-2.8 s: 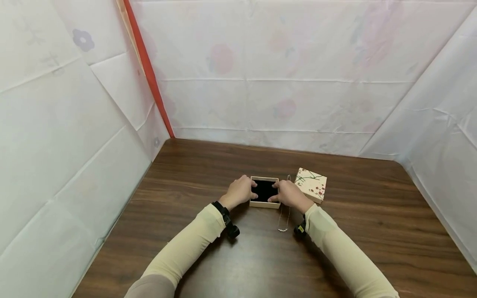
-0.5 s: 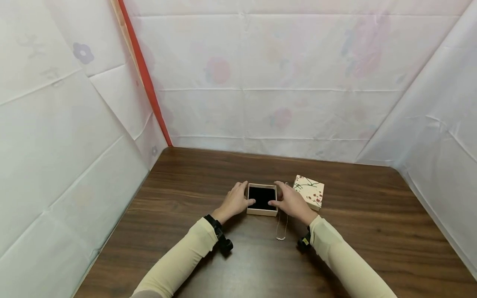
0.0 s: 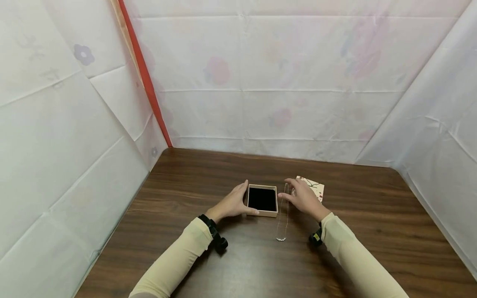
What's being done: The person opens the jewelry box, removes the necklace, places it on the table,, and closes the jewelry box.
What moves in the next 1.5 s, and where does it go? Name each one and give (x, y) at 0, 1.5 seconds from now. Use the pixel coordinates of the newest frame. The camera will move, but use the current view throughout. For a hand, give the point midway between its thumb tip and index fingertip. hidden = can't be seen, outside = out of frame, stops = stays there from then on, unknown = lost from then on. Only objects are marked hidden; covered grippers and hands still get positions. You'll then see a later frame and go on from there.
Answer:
right hand: (277, 189) (297, 191)

